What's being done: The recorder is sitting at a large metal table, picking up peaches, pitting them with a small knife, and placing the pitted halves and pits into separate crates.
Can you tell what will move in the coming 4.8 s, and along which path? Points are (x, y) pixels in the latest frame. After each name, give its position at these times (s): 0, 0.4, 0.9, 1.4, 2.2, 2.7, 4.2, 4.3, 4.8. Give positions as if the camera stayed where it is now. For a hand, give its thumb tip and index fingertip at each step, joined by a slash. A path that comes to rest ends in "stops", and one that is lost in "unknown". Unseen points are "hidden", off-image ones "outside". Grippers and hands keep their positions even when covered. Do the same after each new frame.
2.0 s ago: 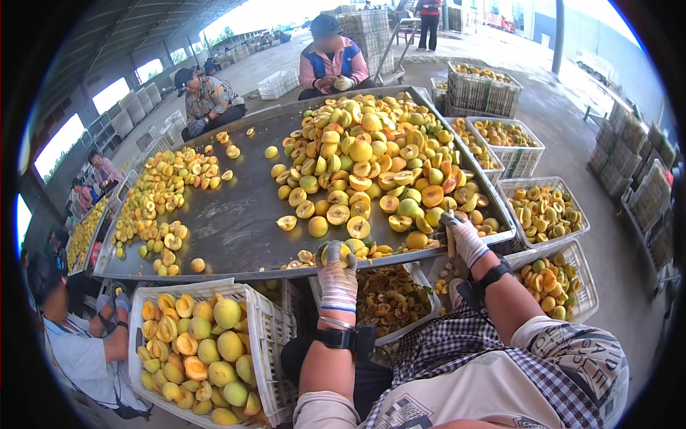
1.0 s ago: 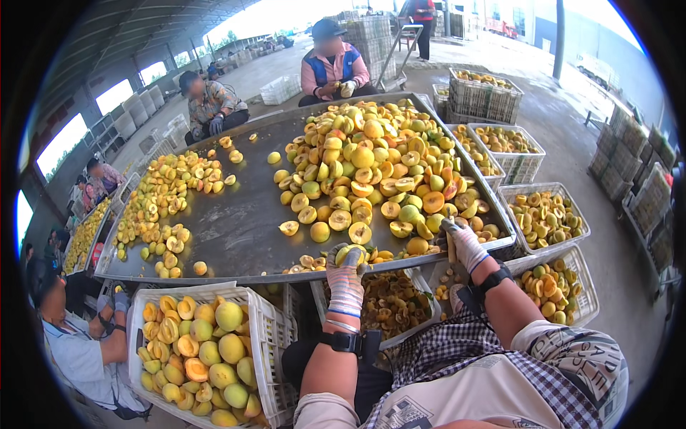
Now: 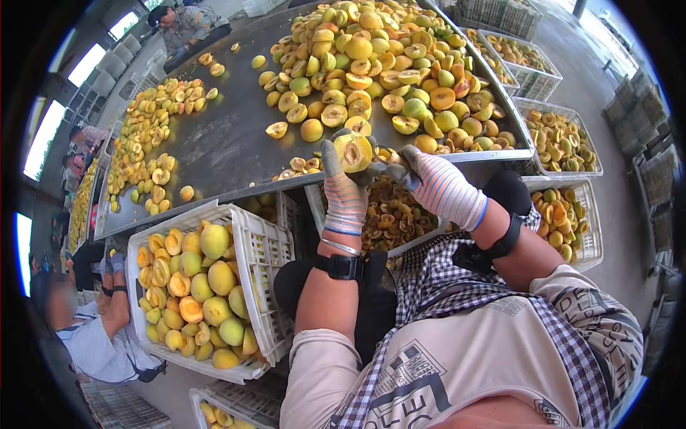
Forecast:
small pitting knife: (390, 168) (374, 156) (370, 158) (370, 163) (370, 163) (375, 162) (375, 170) stops
yellow-green peach half: (353, 152) (356, 150) (356, 152) (356, 153) (361, 154) (363, 154) (367, 157) (371, 158) (370, 171)
left hand: (323, 141)/(349, 133) (328, 142)/(348, 129) (332, 151)/(346, 133) (329, 153)/(346, 137) (338, 141)/(361, 138) (341, 139)/(361, 131) (351, 149)/(370, 142) (357, 143)/(375, 142) (359, 145)/(376, 153)
right hand: (392, 171)/(401, 161) (379, 165)/(389, 155) (377, 176)/(387, 161) (367, 176)/(381, 165) (373, 181)/(384, 172) (367, 169)/(385, 169) (369, 183)/(378, 191) (373, 184)/(382, 179) (387, 186)/(397, 179)

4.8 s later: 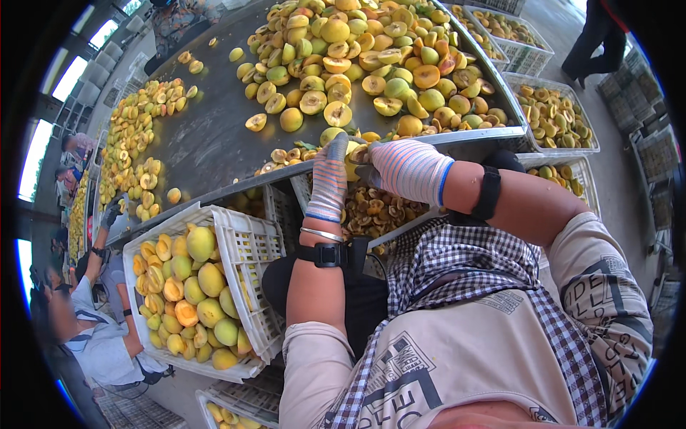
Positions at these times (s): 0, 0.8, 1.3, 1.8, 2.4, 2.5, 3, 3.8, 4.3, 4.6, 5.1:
small pitting knife: (362, 157) (387, 149) (400, 146) (398, 138) (409, 132) (404, 126) (418, 104) (398, 125) (413, 113) (423, 103) (429, 102)
yellow-green peach half: (353, 159) (391, 117) hidden hidden hidden hidden hidden hidden hidden hidden hidden
left hand: (339, 133)/(357, 139) (401, 119)/(372, 96) (394, 160)/(393, 151) (375, 163)/(379, 160) (312, 48)/(287, 39) (309, 34)/(280, 28) (290, 33)/(262, 35) (354, 69)/(340, 68) (333, 30)/(312, 30) (346, 9)/(315, 6) (371, 29)/(339, 22)
right hand: (371, 173)/(382, 165) (377, 219)/(378, 208) (416, 174)/(411, 161) (394, 150)/(397, 145) (393, 121)/(393, 136) (393, 127)/(391, 137) (414, 110)/(406, 105) (389, 129)/(389, 136) (409, 111)/(401, 124) (421, 98)/(414, 115) (430, 96)/(419, 111)

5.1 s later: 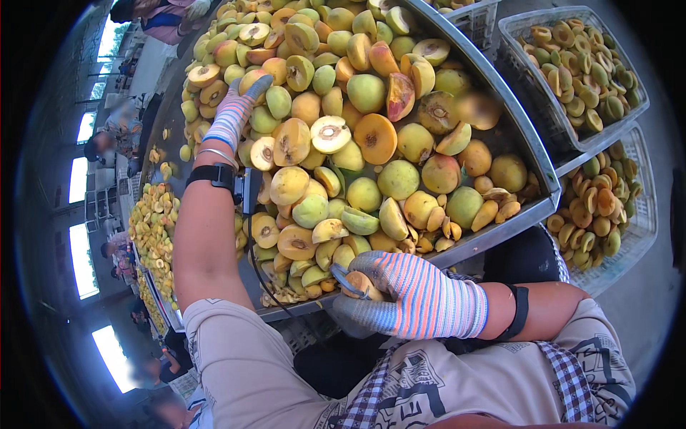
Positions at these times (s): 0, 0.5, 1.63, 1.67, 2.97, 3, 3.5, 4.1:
small pitting knife: (356, 283) (402, 247) (369, 244) (352, 259) (340, 311) (339, 316) (360, 279) (339, 314)
large yellow-orange peach half: hidden (305, 122) (293, 319) (297, 329) (305, 329) (306, 327) (319, 318) (329, 324)
left hand: (271, 78)/(240, 80) (336, 133)/(295, 109) (300, 330)/(276, 291) (299, 340)/(286, 299) (314, 341)/(289, 313) (312, 338)/(289, 311) (307, 320)/(300, 303) (303, 335)/(319, 299)
right hand: (341, 312)/(349, 296) (366, 236)/(360, 231) (335, 252)/(336, 220) (329, 276)/(330, 244) (335, 318)/(327, 300) (339, 324)/(321, 302) (380, 276)/(342, 284) (342, 326)/(352, 308)

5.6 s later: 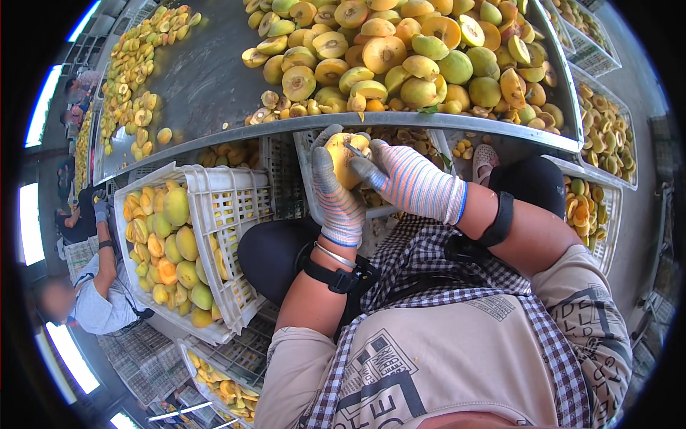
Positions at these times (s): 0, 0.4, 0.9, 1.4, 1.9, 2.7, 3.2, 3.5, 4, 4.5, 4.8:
small pitting knife: (362, 154) (359, 163) (356, 166) (358, 171) (365, 167) (368, 151) (358, 153) (353, 159) (375, 164) (370, 168) (368, 171)
left hand: (313, 149)/(338, 130) (321, 140)/(349, 135) (319, 140)/(346, 134) (331, 142)/(338, 130) (354, 150)/(336, 132) (359, 146)/(337, 127) (364, 147)/(347, 132) (372, 148)/(351, 131) (363, 145)/(357, 134) (345, 158)/(354, 136) (335, 151)/(352, 138)
right hand: (354, 168)/(372, 154) (365, 179)/(380, 160) (368, 183)/(377, 163) (370, 184)/(379, 158) (374, 187)/(380, 161) (368, 172)/(378, 162) (360, 182)/(366, 169) (364, 178)/(365, 168) (374, 181)/(390, 172) (365, 183)/(378, 177) (363, 186)/(379, 174)

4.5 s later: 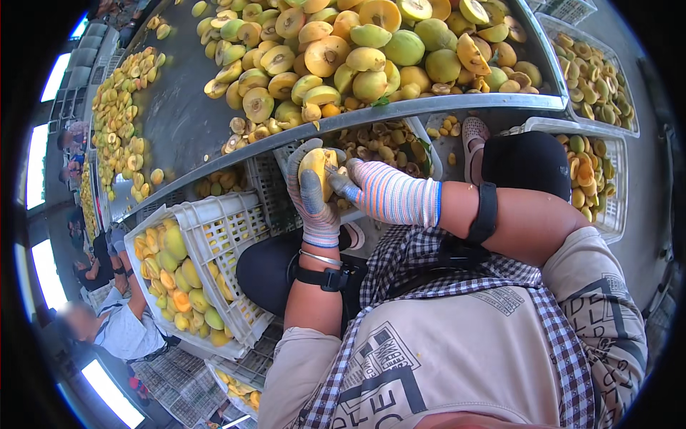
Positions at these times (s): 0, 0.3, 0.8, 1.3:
left hand: (305, 172)/(316, 145) (299, 166)/(318, 146) (298, 158)/(324, 145) (308, 154)/(331, 144)
right hand: (337, 189)/(352, 179) (335, 193)/(352, 176) (343, 196)/(355, 179) (357, 200)/(361, 184)

